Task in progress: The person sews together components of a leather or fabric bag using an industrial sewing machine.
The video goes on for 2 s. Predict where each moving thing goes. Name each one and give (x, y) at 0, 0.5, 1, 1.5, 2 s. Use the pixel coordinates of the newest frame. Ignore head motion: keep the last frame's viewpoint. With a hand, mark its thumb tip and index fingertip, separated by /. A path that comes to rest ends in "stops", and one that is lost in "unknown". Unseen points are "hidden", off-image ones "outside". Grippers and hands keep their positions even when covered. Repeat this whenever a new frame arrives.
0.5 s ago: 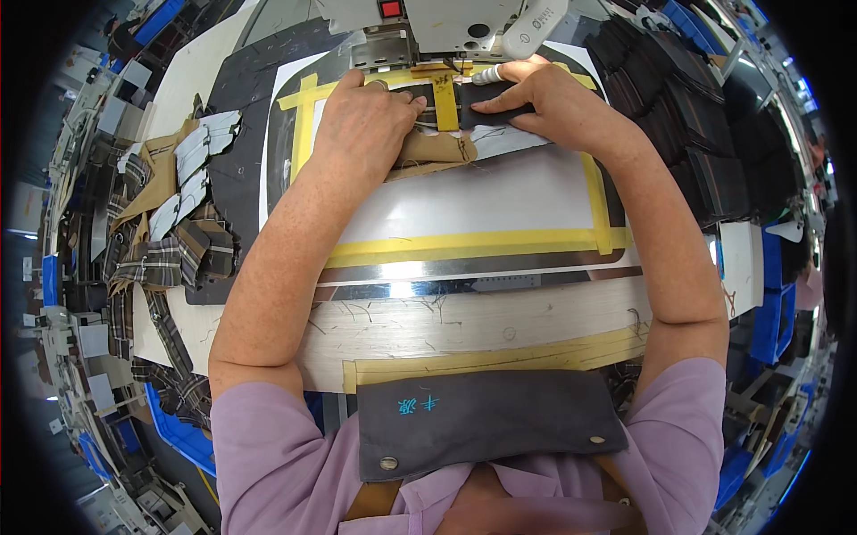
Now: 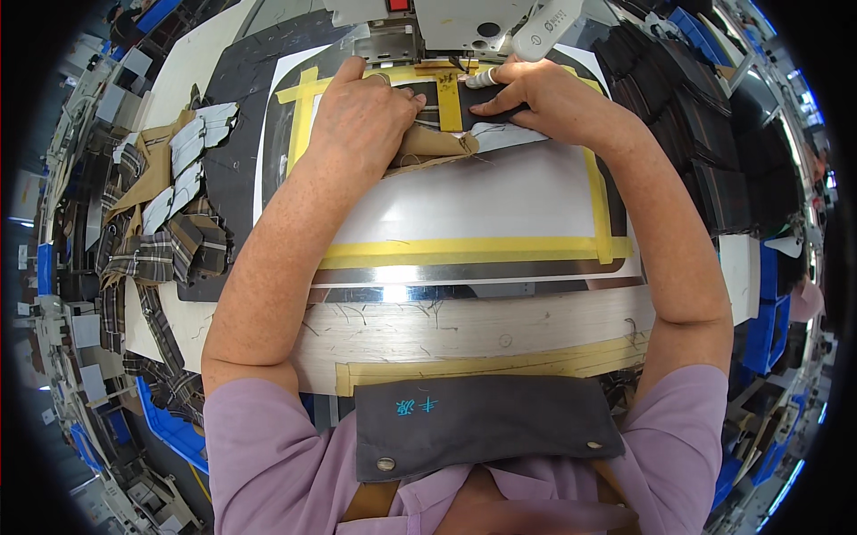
sewing template with yellow tape: (450, 183) (451, 182) (455, 177) (459, 168) (460, 116)
tan, plaid and white fabric piece: (445, 142) (444, 141) (450, 136) (452, 128) (472, 89)
left hand: (395, 109)/(409, 101) (396, 104)/(409, 104) (398, 104)/(418, 98) (405, 99)/(409, 104) (416, 92)/(420, 76)
right hand: (507, 115)/(473, 109) (499, 109)/(472, 106) (500, 106)/(480, 100) (503, 95)/(481, 94) (522, 63)/(512, 63)

